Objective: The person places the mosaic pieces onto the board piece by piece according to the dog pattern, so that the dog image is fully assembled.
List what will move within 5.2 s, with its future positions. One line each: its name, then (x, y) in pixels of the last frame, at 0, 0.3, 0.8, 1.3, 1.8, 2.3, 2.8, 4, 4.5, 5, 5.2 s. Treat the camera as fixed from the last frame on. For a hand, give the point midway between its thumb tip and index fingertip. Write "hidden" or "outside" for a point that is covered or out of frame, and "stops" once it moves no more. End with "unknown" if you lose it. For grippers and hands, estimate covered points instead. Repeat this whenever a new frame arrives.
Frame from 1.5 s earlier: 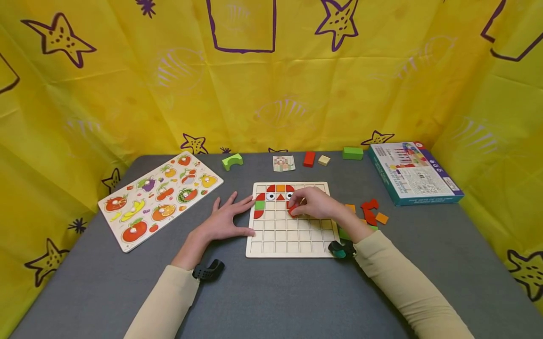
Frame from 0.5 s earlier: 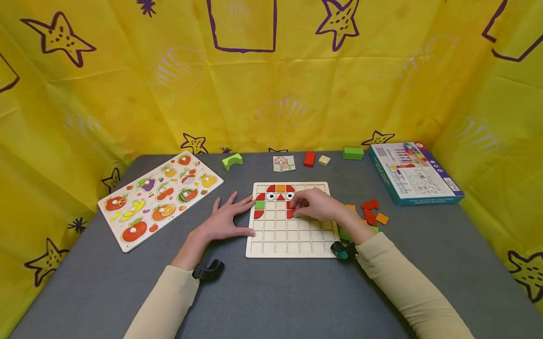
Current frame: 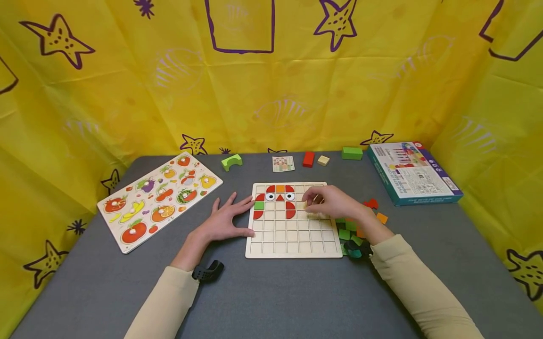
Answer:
red quarter-circle tile: (366, 204) (366, 204) (366, 204) (366, 204) (364, 204) (361, 200) (335, 200) (274, 199) (269, 206) stops
right hand: (303, 207) (325, 200) (355, 202) (365, 204) (365, 205) (360, 199) (330, 196) (271, 201) (264, 206) (265, 205) (277, 199)

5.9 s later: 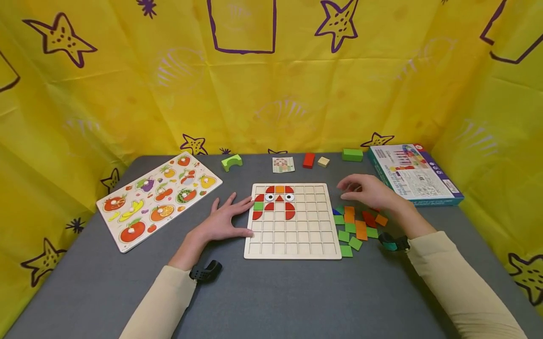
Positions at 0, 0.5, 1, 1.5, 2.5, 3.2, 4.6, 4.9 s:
red quarter-circle tile: hidden hidden (371, 204) (354, 197) (295, 201) (270, 213) stops
right hand: (339, 193) (368, 203) (367, 207) (351, 198) (291, 204) (265, 212) (300, 206) (330, 204)

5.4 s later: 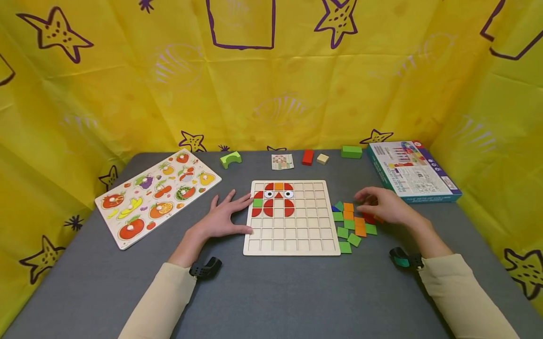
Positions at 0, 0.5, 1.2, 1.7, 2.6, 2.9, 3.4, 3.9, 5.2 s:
orange square tile: (349, 207) (349, 207) (303, 202) (281, 207) (279, 212) stops
right hand: (354, 206) (347, 208) (299, 201) (276, 205) (286, 205) (311, 201) (345, 212) (363, 211) (349, 214)

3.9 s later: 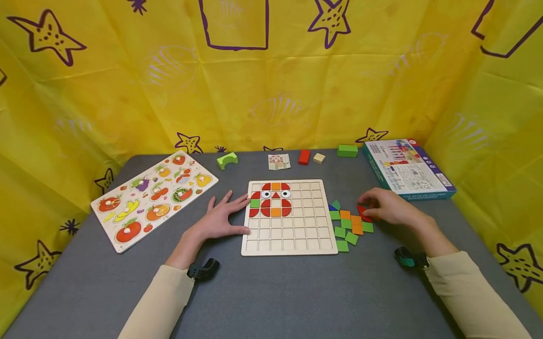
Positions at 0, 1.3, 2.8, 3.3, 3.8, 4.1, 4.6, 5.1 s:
green square tile: (335, 215) (335, 215) (286, 221) (275, 222) stops
right hand: (359, 210) (345, 213) (281, 220) (270, 222) (285, 213) (308, 210) (334, 226) (337, 234)

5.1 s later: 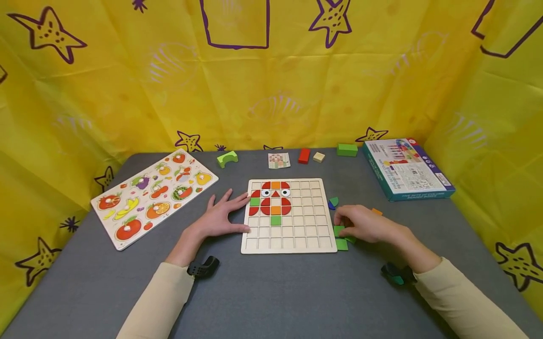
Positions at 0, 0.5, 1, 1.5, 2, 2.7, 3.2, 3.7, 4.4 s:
green square tile: (339, 231) (318, 220) (278, 228) stops
green square tile: (345, 223) (345, 223) (345, 223) (345, 223) (345, 223) (345, 223) (344, 221) (342, 219) (290, 231)
right hand: (336, 233) (312, 220) (273, 228) (271, 232) (306, 217) (338, 224) (339, 222) (337, 219) (285, 230)

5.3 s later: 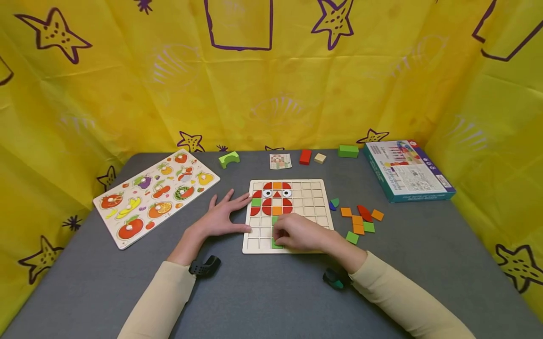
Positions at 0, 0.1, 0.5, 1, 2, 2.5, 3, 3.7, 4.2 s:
orange square tile: (346, 212) (346, 212) (346, 212) (346, 212) (346, 212) (346, 212) (346, 211) (292, 216) (289, 220)
right hand: (272, 246) (273, 246) (287, 231) (333, 224) (348, 241) (347, 219) (340, 212) (287, 215) (284, 221)

